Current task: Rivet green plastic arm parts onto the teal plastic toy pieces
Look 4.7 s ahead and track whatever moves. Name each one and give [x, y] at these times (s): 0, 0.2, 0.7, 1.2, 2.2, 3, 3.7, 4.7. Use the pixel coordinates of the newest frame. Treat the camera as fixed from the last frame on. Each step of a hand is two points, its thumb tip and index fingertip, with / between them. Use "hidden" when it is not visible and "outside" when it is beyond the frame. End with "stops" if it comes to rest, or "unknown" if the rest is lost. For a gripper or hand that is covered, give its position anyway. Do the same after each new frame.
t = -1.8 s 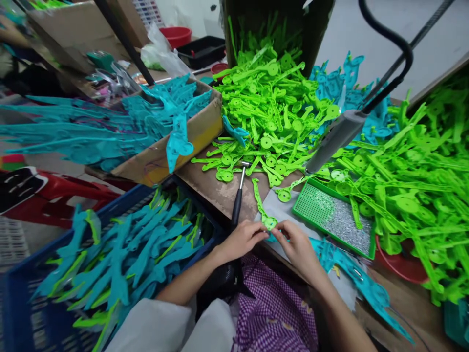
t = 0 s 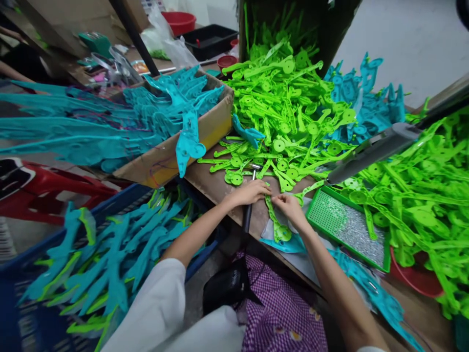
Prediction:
green plastic arm part: [274, 218] [273, 217] [273, 218] [273, 217] [274, 219] [268, 201] [274, 217] [275, 219]
right hand: [272, 197]/[272, 203] [270, 196]/[270, 201] [270, 196]/[271, 201] [270, 194]/[270, 200] [269, 195]/[271, 201] [270, 199]/[269, 202] [278, 211]/[273, 215] [276, 217]/[278, 216]

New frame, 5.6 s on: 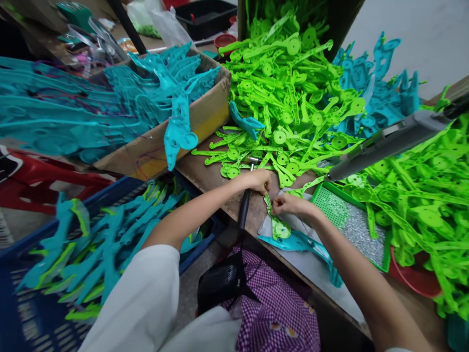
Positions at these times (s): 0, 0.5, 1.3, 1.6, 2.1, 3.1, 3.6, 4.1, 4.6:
left hand: [265, 194]/[268, 192] [265, 194]/[268, 192] [265, 194]/[267, 192] [265, 194]/[268, 192] [265, 193]/[270, 192] [269, 209]/[269, 208] [269, 210]/[270, 209] [269, 210]/[270, 209] [270, 213]/[271, 213]

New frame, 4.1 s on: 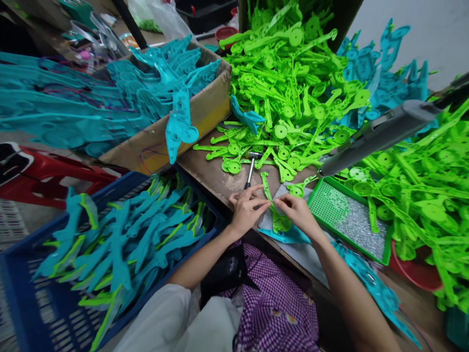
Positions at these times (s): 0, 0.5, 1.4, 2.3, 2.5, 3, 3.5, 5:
left hand: [268, 204]/[269, 203] [270, 207]/[271, 207] [268, 206]/[268, 204] [274, 208]/[272, 205] [275, 206]/[272, 204] [272, 209]/[271, 204] [271, 214]/[271, 207] [272, 211]/[275, 217]
right hand: [274, 202]/[274, 204] [273, 205]/[273, 207] [272, 208]/[275, 208] [271, 207]/[276, 207] [273, 207]/[277, 208] [279, 206]/[278, 208] [274, 223]/[272, 224] [292, 228]/[285, 222]

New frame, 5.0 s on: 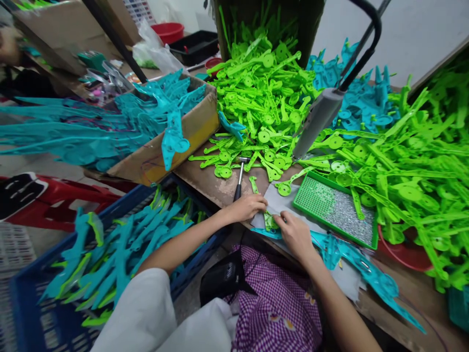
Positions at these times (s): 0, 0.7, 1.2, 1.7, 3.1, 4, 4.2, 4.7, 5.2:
long teal plastic toy piece: [331, 249] [334, 249] [334, 249] [336, 248] [349, 253] [333, 251] stops
left hand: [261, 208]/[266, 214] [259, 209]/[265, 213] [263, 209]/[268, 212] [278, 228]/[286, 228] [280, 228]/[287, 228] [240, 200]/[244, 195] [252, 190]/[256, 187] [262, 209]/[267, 206] [259, 202]/[262, 200]
right hand: [281, 223]/[275, 218] [293, 233]/[284, 225] [293, 235]/[285, 226] [296, 231]/[291, 225] [311, 231]/[312, 236] [264, 222]/[263, 212] [268, 227]/[268, 219] [270, 227]/[270, 221] [270, 226]/[270, 222]

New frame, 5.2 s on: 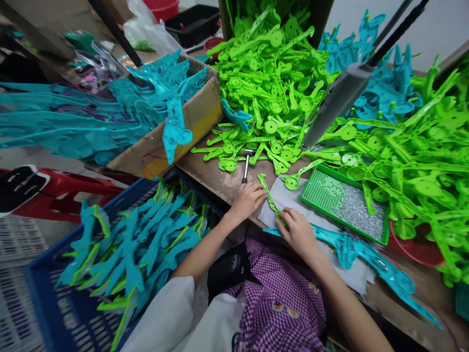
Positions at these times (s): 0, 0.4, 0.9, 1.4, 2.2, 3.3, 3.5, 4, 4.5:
green plastic arm part: [272, 203] [271, 202] [268, 193] [273, 205] [277, 210] [276, 206] stops
left hand: [266, 197]/[269, 194] [268, 195]/[269, 192] [265, 190]/[269, 186] [266, 190]/[269, 187] [266, 186]/[270, 186] [278, 213]/[278, 212] [277, 213]/[278, 212] [277, 213]/[278, 212] [269, 219]/[278, 211]
right hand: [277, 221]/[278, 217] [274, 220]/[275, 210] [270, 207]/[268, 201] [279, 211]/[274, 201] [305, 217]/[300, 209] [285, 217]/[285, 220] [286, 217]/[286, 218] [285, 220]/[283, 218] [284, 226]/[284, 217]

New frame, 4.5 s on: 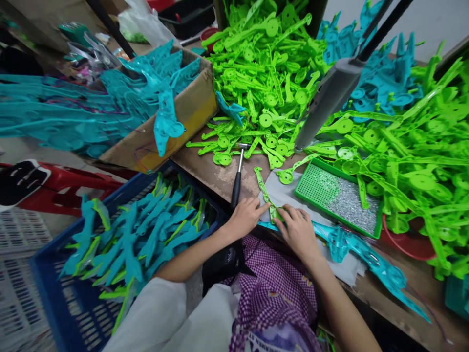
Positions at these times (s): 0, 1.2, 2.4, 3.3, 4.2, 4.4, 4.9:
clear plastic arm cover: hidden hidden hidden hidden [263, 208] [244, 184] [257, 189]
left hand: [261, 213]/[270, 205] [260, 209]/[269, 203] [302, 146]/[305, 145] unknown
right hand: [275, 219]/[276, 211] [308, 236]/[306, 227] [297, 242]/[291, 235] [296, 248]/[289, 241] [254, 197]/[258, 201] [283, 206]/[284, 190] [286, 212]/[283, 206]

